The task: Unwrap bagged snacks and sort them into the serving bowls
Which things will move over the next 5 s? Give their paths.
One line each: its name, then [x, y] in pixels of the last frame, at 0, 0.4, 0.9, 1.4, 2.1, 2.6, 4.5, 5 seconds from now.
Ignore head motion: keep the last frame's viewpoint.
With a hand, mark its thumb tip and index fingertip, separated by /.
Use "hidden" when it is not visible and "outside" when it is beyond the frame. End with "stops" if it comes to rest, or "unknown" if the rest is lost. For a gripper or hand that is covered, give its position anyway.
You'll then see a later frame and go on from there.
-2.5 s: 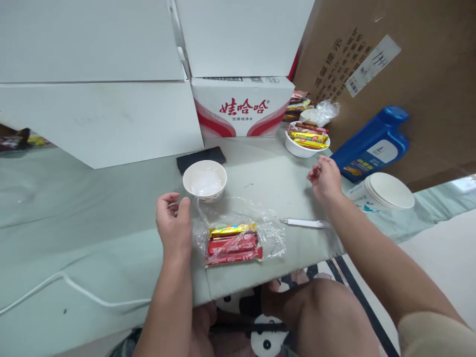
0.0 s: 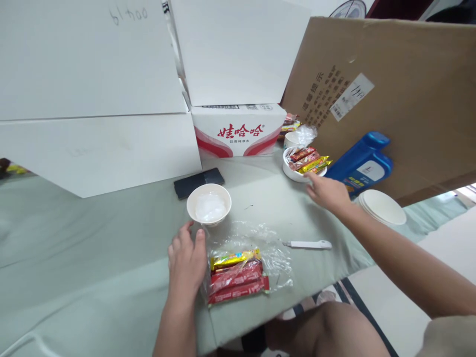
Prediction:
bunch of red and yellow snack sticks: [237, 276] [237, 276] [237, 276] [241, 280] [239, 277] [218, 279] [132, 311] [207, 266]
clear plastic wrap: [248, 264] [248, 264] [241, 254] [226, 289] [214, 283] [209, 282] [136, 309] [213, 269]
square white bowl: hidden hidden outside outside outside outside hidden [278, 204]
left hand: [197, 230]/[193, 224] [197, 240]/[194, 231] [205, 261]/[206, 254] [173, 281]/[169, 277] [251, 321]/[257, 284] [195, 287]/[208, 279] [93, 272]/[89, 253] [177, 248]/[155, 230]
right hand: [309, 185]/[305, 177] [302, 205]/[301, 195] [263, 242]/[265, 219] [275, 268]/[267, 278] [252, 299]/[250, 305] [223, 288]/[220, 276] unknown

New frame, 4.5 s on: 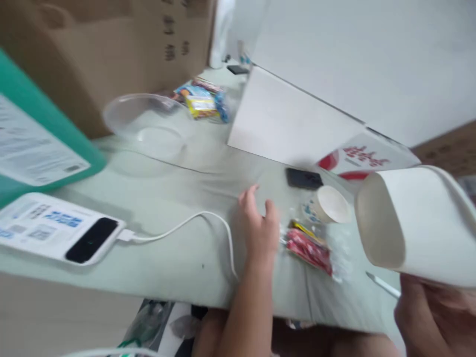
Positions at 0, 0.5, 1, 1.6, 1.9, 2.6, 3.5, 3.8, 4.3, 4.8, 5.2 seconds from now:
bunch of red and yellow snack sticks: [308, 247] [326, 247] [325, 246] [351, 265] [324, 262] [343, 270] [358, 275] [361, 273] [413, 231] [379, 227] [379, 227]
clear plastic wrap: [316, 248] [344, 253] [346, 250] [375, 270] [336, 261] [352, 274] [385, 282] [379, 281] [394, 269] [410, 283] [398, 278]
left hand: [266, 201]/[259, 185] [304, 218]/[291, 194] [311, 246]/[306, 228] [314, 244]/[308, 235] [299, 239]/[295, 243] [318, 240]/[317, 244] [358, 254]/[345, 227] [347, 248]/[337, 221] [340, 252]/[338, 221] [359, 254]/[351, 235] [332, 228]/[320, 228]

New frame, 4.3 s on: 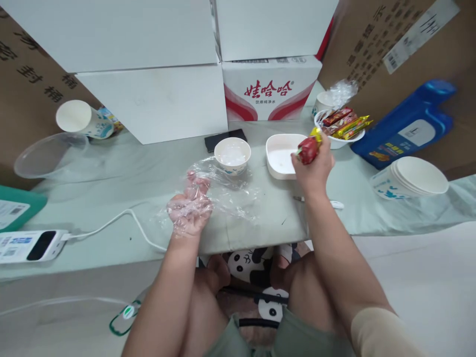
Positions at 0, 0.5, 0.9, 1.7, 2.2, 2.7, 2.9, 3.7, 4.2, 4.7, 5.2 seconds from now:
bunch of red and yellow snack sticks: [309, 148] [289, 158] stops
clear plastic wrap: [212, 194] [218, 200] [243, 198] [249, 207] [257, 204] [259, 215] [258, 217] [266, 212] [261, 216] [263, 218] [245, 231]
left hand: [187, 199]/[188, 175] [194, 194]/[205, 181] [204, 181]/[200, 185] [208, 186]/[205, 182] [225, 197]/[215, 190] [223, 203]/[218, 192] [218, 196]/[211, 192] [220, 205]/[217, 197] [203, 183]/[217, 193] [226, 204]/[228, 187] [224, 214]/[215, 200]
right hand: [290, 155]/[312, 135] [249, 206]/[251, 182] [290, 180]/[289, 174] [284, 188]/[289, 175] [290, 192]/[296, 189] [304, 190]/[298, 184] [304, 191]/[300, 190] [308, 200]/[309, 197] [317, 204]/[306, 207] [315, 202]/[303, 197] [257, 222]/[245, 212]

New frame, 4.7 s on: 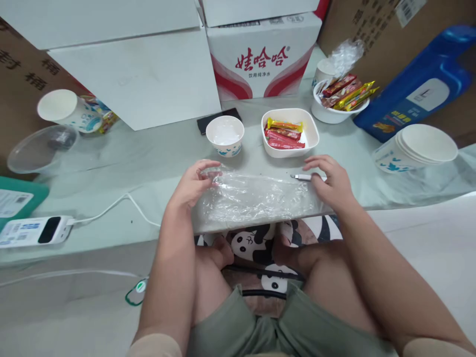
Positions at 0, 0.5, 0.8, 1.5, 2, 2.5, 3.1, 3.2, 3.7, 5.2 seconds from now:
clear plastic wrap: [257, 196] [238, 211] [267, 195] [247, 208] [249, 203] [253, 191] [254, 189] [257, 190] [260, 190] [214, 135]
left hand: [219, 184]/[220, 167] [215, 193]/[205, 179] [209, 170]/[224, 163] [235, 184]/[232, 180] [239, 180]/[239, 172] [239, 181]/[234, 162] [231, 181]/[230, 178] [224, 172]/[227, 182] [258, 191]/[257, 175] [193, 166]/[192, 168]
right hand: [310, 178]/[297, 174] [251, 201]/[240, 192] [259, 178]/[274, 178] [271, 171]/[271, 177] [278, 178]/[263, 194] [262, 182]/[271, 181] [273, 183]/[274, 176] [283, 176]/[274, 182] [260, 187]/[264, 186] [201, 145]/[218, 146]

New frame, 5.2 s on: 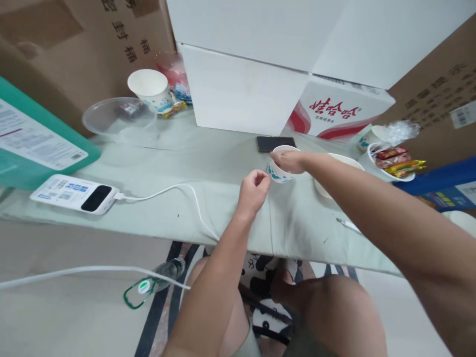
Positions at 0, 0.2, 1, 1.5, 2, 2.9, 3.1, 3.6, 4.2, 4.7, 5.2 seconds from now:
clear plastic wrap: [283, 157] hidden hidden hidden hidden [295, 155] stops
blue snack packets: hidden hidden [173, 97] hidden hidden [339, 219] [357, 225] [342, 220] [331, 219] [340, 220] [319, 225]
small clear plastic wrap: hidden hidden hidden hidden hidden [335, 221] [343, 226] [332, 218] [328, 215] [337, 218] [320, 223]
left hand: [268, 180]/[268, 181] [260, 176]/[260, 179] [217, 167]/[217, 172] [215, 158]/[218, 172] [213, 168]/[211, 172] [332, 202]/[335, 199] [349, 206]/[350, 205] [331, 201]/[340, 197] [327, 199]/[340, 195] [348, 211]/[348, 202] [322, 228]/[302, 196]
right hand: [266, 160]/[278, 165] [271, 157]/[279, 155] [184, 122]/[182, 118] [175, 114]/[181, 109] unknown

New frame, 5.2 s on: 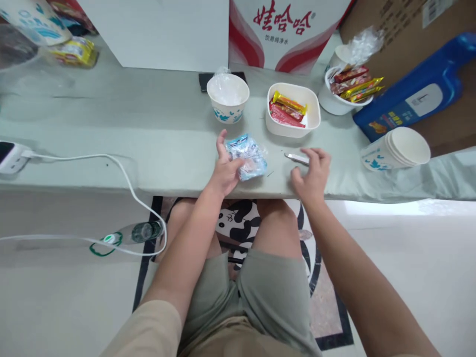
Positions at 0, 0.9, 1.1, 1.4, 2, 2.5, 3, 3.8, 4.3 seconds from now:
blue snack packets: [247, 157] [255, 157] [254, 160] [252, 166] [247, 171] [247, 171] [251, 169] [247, 165] [258, 162]
small clear plastic wrap: [251, 157] [260, 159] [262, 159] [244, 158] [246, 169] [241, 165] [264, 163] [248, 160] [250, 157]
white utility knife: [299, 159] [288, 183] [300, 161] [319, 157] stops
left hand: [250, 159]/[234, 131] [256, 164]/[253, 135] [251, 157]/[249, 148] [230, 142]/[230, 149] [197, 147]/[192, 143] [216, 159]/[212, 167] [238, 168]/[235, 167] [236, 172]/[236, 174] [248, 155]/[244, 147]
right hand: [291, 170]/[292, 151] [289, 190]/[290, 190] [304, 174]/[306, 167] [260, 183]/[260, 165] [296, 181]/[292, 175] [264, 170]/[262, 160] [289, 146]/[284, 146] [243, 172]/[251, 169] [256, 172]/[258, 157]

